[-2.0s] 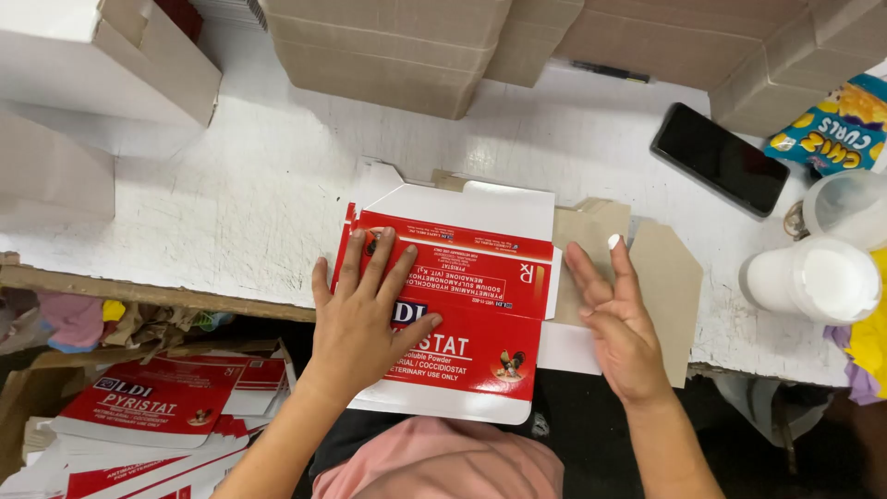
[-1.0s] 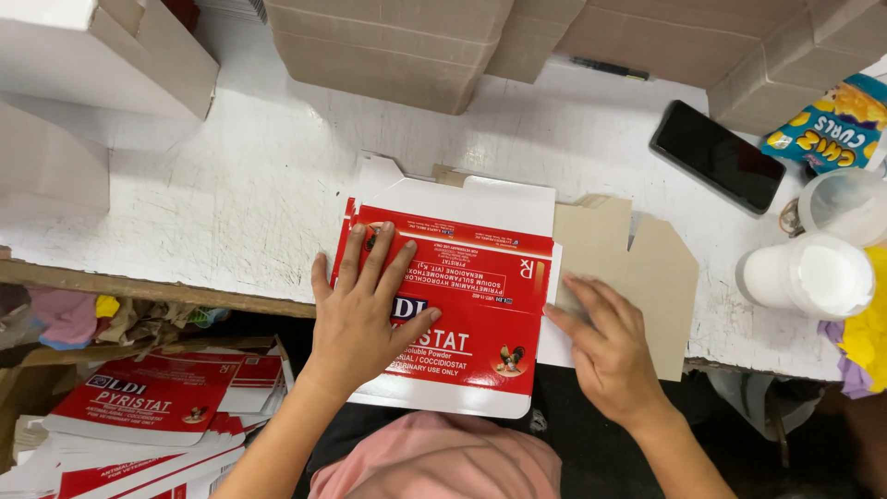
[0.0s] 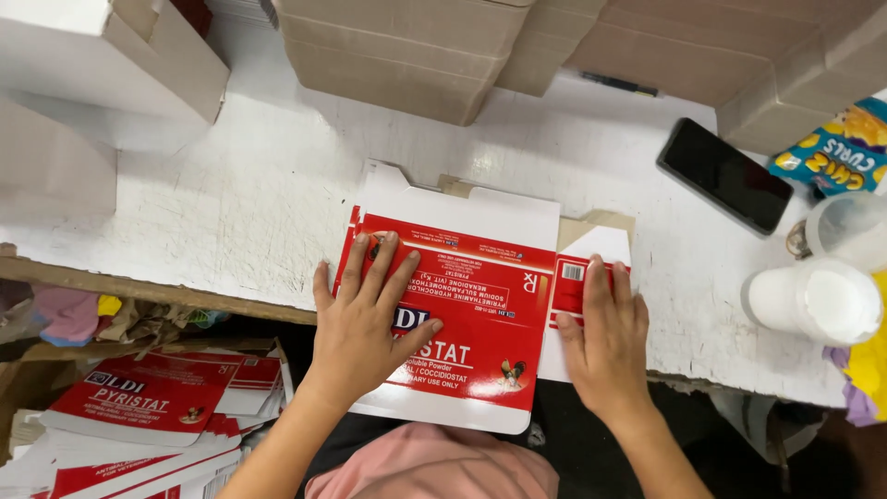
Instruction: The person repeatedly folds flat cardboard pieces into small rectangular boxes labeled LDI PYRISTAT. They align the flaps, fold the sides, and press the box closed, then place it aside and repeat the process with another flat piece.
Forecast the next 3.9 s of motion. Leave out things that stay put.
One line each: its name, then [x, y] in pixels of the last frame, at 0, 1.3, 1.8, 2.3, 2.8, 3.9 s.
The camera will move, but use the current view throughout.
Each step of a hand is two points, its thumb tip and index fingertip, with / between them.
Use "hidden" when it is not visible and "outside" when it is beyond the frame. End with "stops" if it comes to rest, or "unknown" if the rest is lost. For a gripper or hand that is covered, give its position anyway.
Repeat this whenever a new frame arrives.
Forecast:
red and white PYRISTAT carton: [468, 305] [471, 305] [455, 299] [459, 303] [458, 302] [460, 378]
left hand: [438, 323]/[409, 252] [439, 291]/[417, 221] [554, 329]/[560, 267] [559, 334]/[562, 276] [556, 330]/[557, 269] [531, 319]/[520, 301]
right hand: [560, 316]/[594, 264] [566, 320]/[598, 267] [563, 310]/[599, 254] outside unknown

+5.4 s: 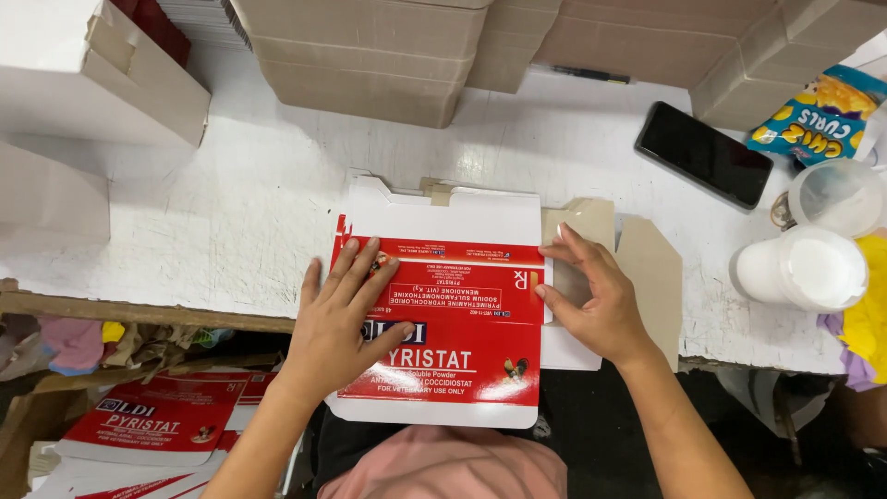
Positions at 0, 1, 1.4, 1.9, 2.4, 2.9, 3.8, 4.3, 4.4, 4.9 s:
red and white PYRISTAT carton: [464, 305] [473, 309] [471, 302] [458, 311] [455, 309] [459, 308] [456, 302] [456, 295] [451, 297] [446, 305]
left hand: [411, 328]/[392, 258] [442, 429]/[442, 336] [443, 427]/[441, 346] [447, 434]/[440, 348] [449, 438]/[440, 348] [446, 431]/[441, 348] [439, 419]/[440, 346] [497, 375]/[474, 315] [531, 342]/[517, 284] [549, 322]/[546, 269]
right hand: [539, 290]/[559, 225] [757, 296]/[798, 282] [767, 304]/[817, 275] [587, 294]/[577, 267] [569, 283]/[552, 258] [596, 349]/[577, 322] [554, 306]/[587, 254] [554, 300]/[582, 247] [559, 298]/[582, 247] [612, 43]/outside

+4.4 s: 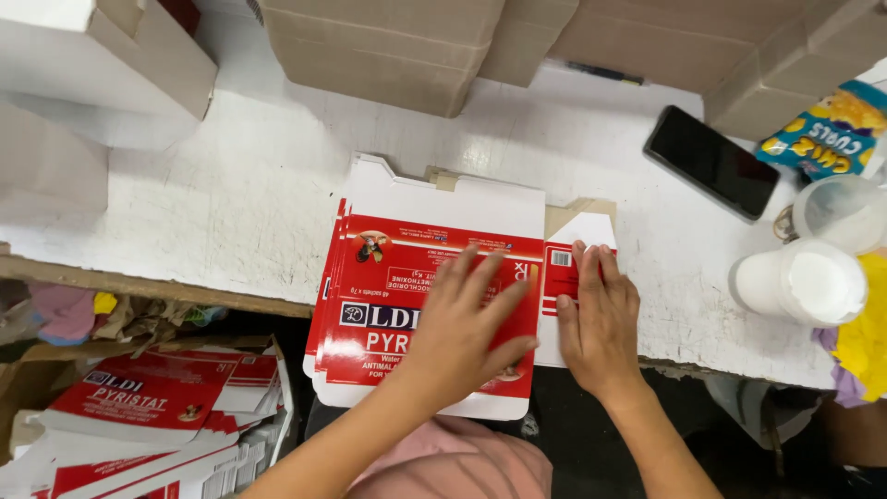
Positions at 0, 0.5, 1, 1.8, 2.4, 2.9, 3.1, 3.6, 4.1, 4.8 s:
red and white PYRISTAT carton: [457, 294] [452, 302] [429, 292] [445, 385] [445, 385] hidden hidden hidden hidden hidden
red and white PYRISTAT carton: hidden hidden hidden [397, 279] [414, 256] [457, 294] [459, 295] [460, 296] [457, 299] [457, 308]
left hand: [533, 342]/[523, 282] [552, 322]/[553, 268] [546, 317]/[546, 264] [544, 328]/[535, 302] [427, 307]/[429, 292] [421, 318]/[401, 247] [417, 320]/[390, 244] [419, 320]/[390, 242] [427, 422]/[431, 311] [431, 431]/[433, 331]
right hand: [563, 297]/[591, 247] [645, 32]/outside outside [566, 329]/[571, 238] [544, 311]/[588, 238] [567, 288]/[601, 232] [568, 288]/[600, 233] [560, 292]/[604, 232] [540, 300]/[606, 235] [571, 300]/[550, 277]

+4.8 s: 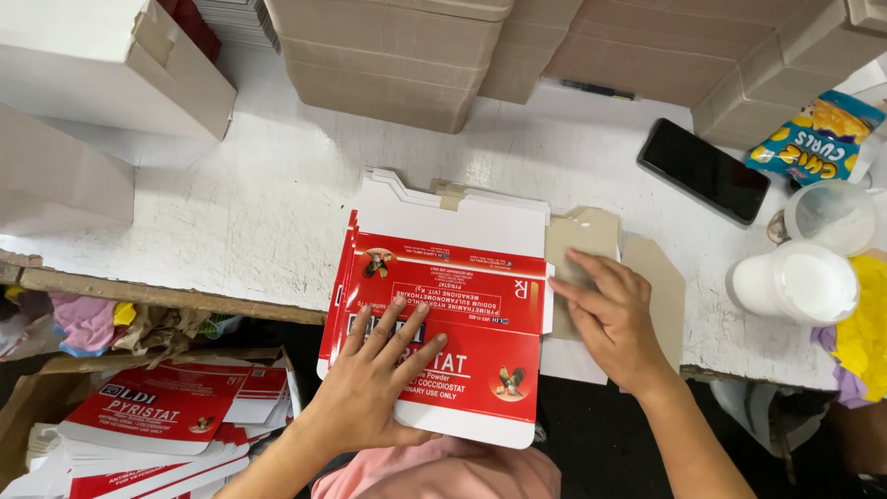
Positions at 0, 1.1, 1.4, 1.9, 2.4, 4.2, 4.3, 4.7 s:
red and white PYRISTAT carton: [464, 313] [449, 318] [448, 319] [427, 308] [444, 294] [389, 308] [398, 314] [444, 396]
left hand: [442, 431]/[442, 335] [439, 430]/[439, 334] [437, 433]/[439, 337] [434, 423]/[437, 325] [434, 424]/[436, 324] [547, 323]/[546, 269] [548, 325]/[548, 270] [530, 329]/[522, 303]
right hand: [572, 304]/[552, 282] [578, 306]/[558, 279] [596, 295]/[574, 274] [629, 336]/[666, 264] [557, 314]/[591, 258] unknown

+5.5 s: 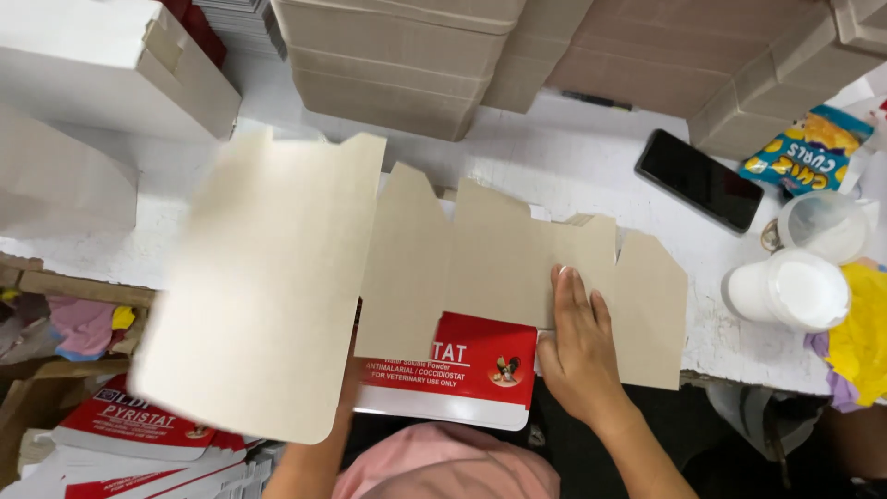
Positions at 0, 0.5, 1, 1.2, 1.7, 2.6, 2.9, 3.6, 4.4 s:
red and white PYRISTAT carton: [416, 274] [471, 311] [473, 318] [476, 318] [472, 316] [470, 319] [471, 322] [472, 320] [464, 310]
left hand: [451, 307]/[452, 283] [421, 321]/[411, 265] [422, 333]/[411, 273] [421, 336]/[411, 276] [440, 427]/[454, 337] [448, 447]/[448, 360] [447, 447]/[449, 361] [446, 443]/[450, 360] [434, 434]/[443, 362]
right hand: [550, 333]/[572, 270] [570, 312]/[609, 252] [564, 317]/[605, 259] [571, 321]/[612, 261] [742, 321]/[789, 304] [588, 308]/[579, 284] [575, 303]/[562, 287] [608, 356]/[591, 332] [561, 325]/[599, 274]

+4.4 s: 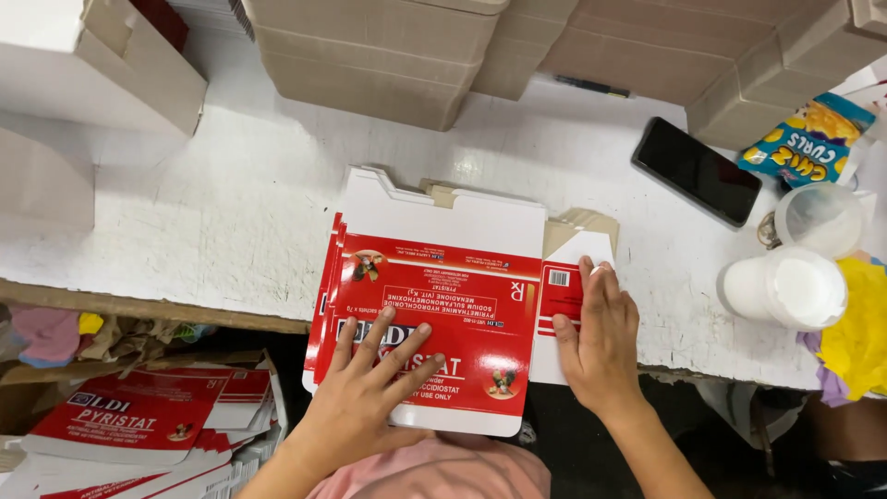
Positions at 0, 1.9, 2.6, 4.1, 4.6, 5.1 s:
red and white PYRISTAT carton: [457, 305] [452, 309] [499, 384] hidden hidden hidden
red and white PYRISTAT carton: hidden outside [426, 284] [462, 308] [465, 313] [451, 313]
left hand: [427, 433]/[436, 359] [546, 328]/[550, 275] [549, 335]/[523, 291] [421, 339]/[392, 266] [421, 334]/[393, 259] [431, 449]/[431, 345]
right hand: [560, 318]/[601, 267] [647, 5]/outside [594, 315]/[592, 259] [569, 302]/[609, 239] [549, 307]/[595, 237] [568, 296]/[565, 251]

